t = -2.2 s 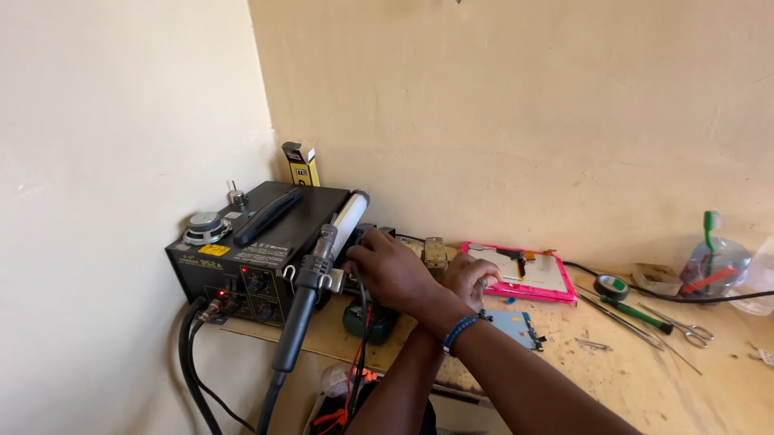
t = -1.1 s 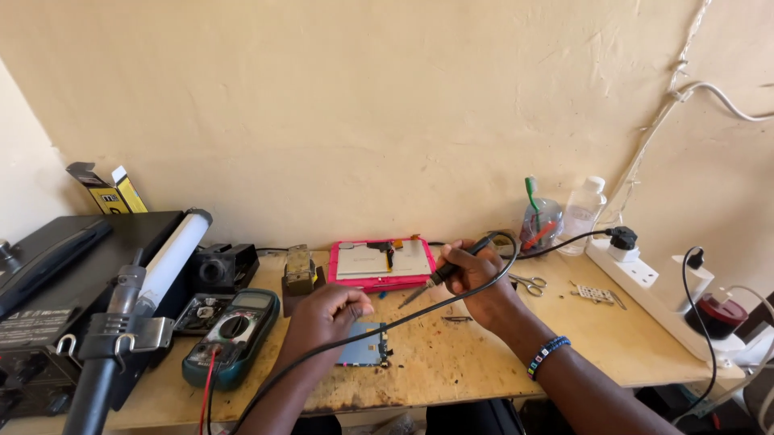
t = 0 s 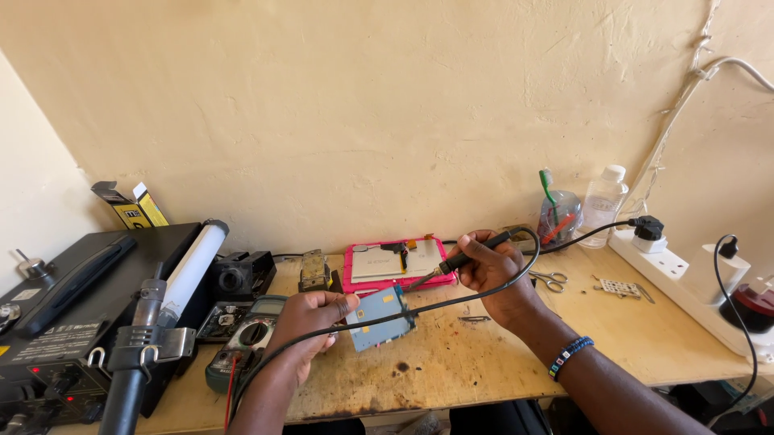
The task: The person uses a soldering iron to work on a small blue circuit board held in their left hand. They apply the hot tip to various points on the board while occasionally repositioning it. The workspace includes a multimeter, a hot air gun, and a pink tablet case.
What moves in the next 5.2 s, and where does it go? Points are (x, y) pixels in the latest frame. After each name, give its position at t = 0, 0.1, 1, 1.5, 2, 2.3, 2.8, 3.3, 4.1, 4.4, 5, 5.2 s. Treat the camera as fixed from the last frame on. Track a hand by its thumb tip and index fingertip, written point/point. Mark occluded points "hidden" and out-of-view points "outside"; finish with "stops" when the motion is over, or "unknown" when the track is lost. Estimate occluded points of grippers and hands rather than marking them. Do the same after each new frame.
black soldering iron: (456, 260) (459, 258) (465, 254) (468, 261) (434, 259) (424, 270) (458, 237) (475, 279) (472, 288) stops
small blue circuit board: (379, 318) (387, 311) (396, 335) (406, 338) stops
left hand: (358, 296)/(354, 311) (365, 296)/(362, 310) (379, 316)/(369, 328) (404, 320)/(406, 320) (395, 287)/(398, 291) (400, 290)/(398, 291) (398, 306)/(405, 303) (398, 323)/(408, 312) (397, 326)/(410, 325) stops
right hand: (463, 239)/(465, 250) (466, 236)/(469, 246) (474, 233)/(477, 243) (473, 239)/(478, 245) (427, 267)/(418, 255) (406, 291)/(404, 278) (464, 235)/(450, 239) (495, 247)/(471, 275) (482, 266)/(473, 281) stops

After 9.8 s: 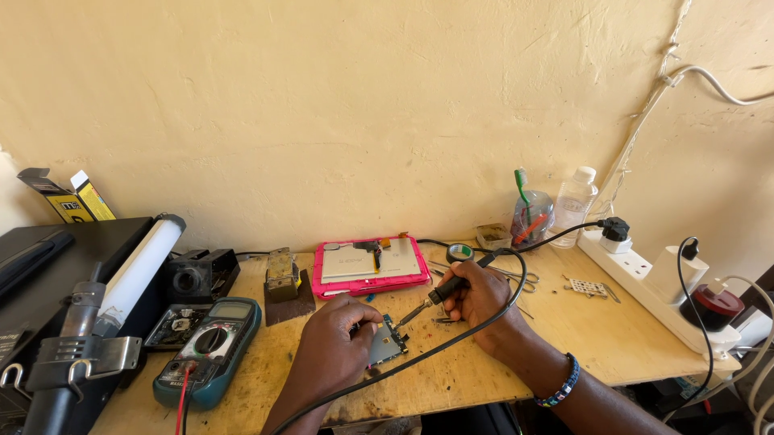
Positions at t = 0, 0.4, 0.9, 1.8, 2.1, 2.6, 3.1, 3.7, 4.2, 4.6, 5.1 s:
black soldering iron: (447, 286) (447, 288) (447, 288) (448, 272) (449, 268) (446, 263) (449, 252) (443, 269) (445, 273) (434, 267) (433, 256)
small blue circuit board: (382, 342) (382, 342) (382, 342) (382, 342) (382, 342) (378, 333) (378, 321) (376, 321) (385, 326) (391, 329) (392, 330)
left hand: (374, 322)/(382, 319) (380, 327)/(389, 328) (378, 328)/(388, 328) (342, 321)/(346, 315) (312, 329)/(310, 315) (379, 347)/(380, 343) (380, 338)/(384, 338) (402, 383)/(378, 373) (414, 369)/(390, 332) (411, 374)/(388, 339) (408, 373)/(391, 339)
right hand: (457, 265)/(446, 282) (456, 265)/(444, 283) (456, 265)/(444, 285) (462, 247)/(443, 271) (449, 262)/(448, 266) (456, 256)/(463, 252) (458, 254)/(462, 239) (453, 280)/(447, 262) (458, 284)/(454, 267) (443, 270)/(443, 249) (446, 256)/(448, 238)

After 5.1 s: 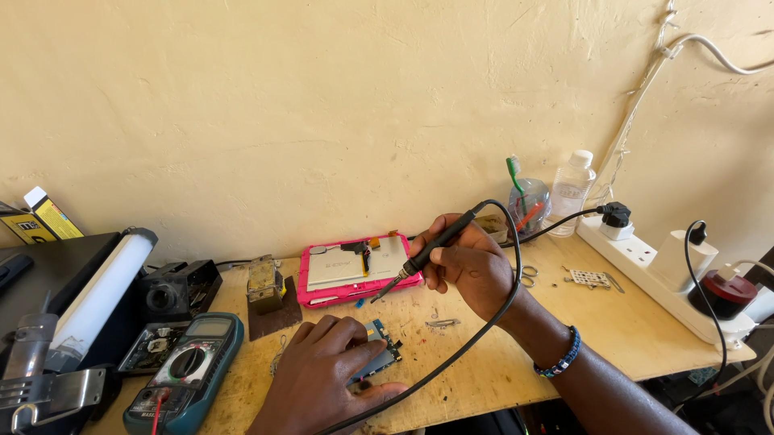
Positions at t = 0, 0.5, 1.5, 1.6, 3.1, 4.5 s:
black soldering iron: (422, 257) (422, 260) (428, 271) (428, 270) (398, 269) (391, 270)
small blue circuit board: (374, 350) (373, 352) (374, 355) (374, 355) (346, 316) (354, 331)
left hand: (402, 386)/(382, 348) (394, 379)/(382, 349) (394, 373)/(383, 343) (394, 373)/(382, 341) (372, 331)/(338, 280) (362, 304)/(353, 288)
right hand: (436, 257)/(438, 237) (436, 257)/(435, 241) (441, 273)/(436, 253) (441, 272)/(436, 253) (375, 302)/(374, 291) (364, 301)/(367, 294)

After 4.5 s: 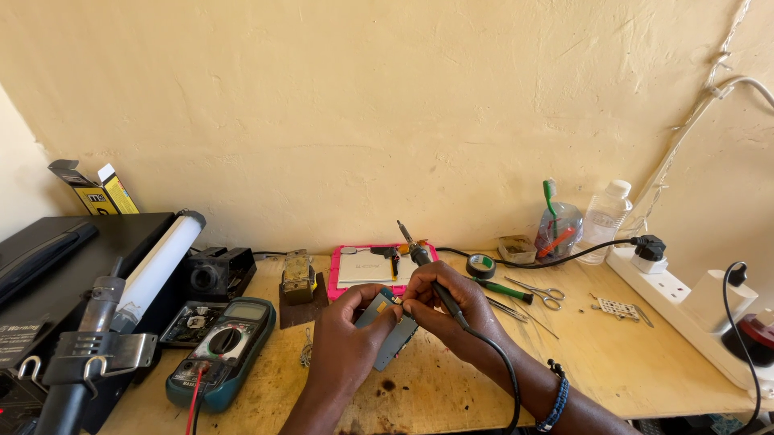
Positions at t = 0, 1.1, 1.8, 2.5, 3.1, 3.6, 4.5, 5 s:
black soldering iron: (433, 275) (432, 277) (443, 268) (457, 277) (443, 297) (442, 295) (438, 306) (436, 310)
small blue circuit board: (389, 330) (390, 328) (375, 319) (361, 310) stops
left hand: (399, 305)/(389, 289) (400, 305)/(385, 287) (383, 299)/(377, 285) (363, 297)/(348, 277) stops
right hand: (404, 301)/(408, 295) (404, 300)/(406, 296) (426, 290)/(413, 258) (451, 284)/(450, 272) (429, 304)/(428, 294) (427, 300)/(428, 292) (419, 308)/(420, 303) (419, 310)/(418, 306)

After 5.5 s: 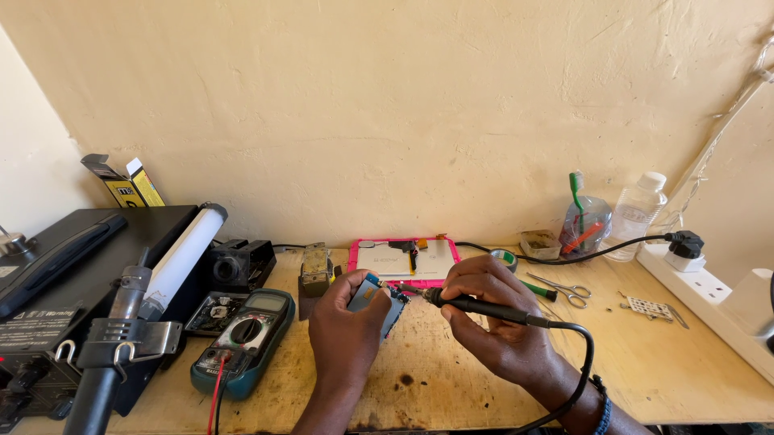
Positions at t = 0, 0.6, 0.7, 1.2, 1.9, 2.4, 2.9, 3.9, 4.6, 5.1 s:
black soldering iron: (462, 302) (475, 285) (474, 286) (474, 284) (469, 266) (460, 273) (456, 274) (459, 273) (466, 272) (462, 277)
small blue circuit board: (381, 306) (390, 305) (391, 307) (398, 316) (412, 316) (407, 320) (406, 321) (407, 326) (410, 360) (413, 363)
left hand: (382, 294)/(371, 273) (386, 287)/(379, 265) (391, 289)/(383, 264) (389, 287)/(386, 268) (399, 291)/(400, 268) (402, 290)/(400, 270) (401, 292)/(399, 274) (410, 300)/(406, 276) (400, 332)/(406, 327) (429, 349)/(420, 345)
right hand: (445, 304)/(444, 298) (459, 287)/(460, 277) (458, 288)/(459, 278) (459, 284)/(460, 274) (449, 288)/(446, 261) (440, 296)/(436, 273) (439, 299)/(435, 276) (440, 297)/(436, 274) (454, 285)/(443, 274) (450, 286)/(438, 277)

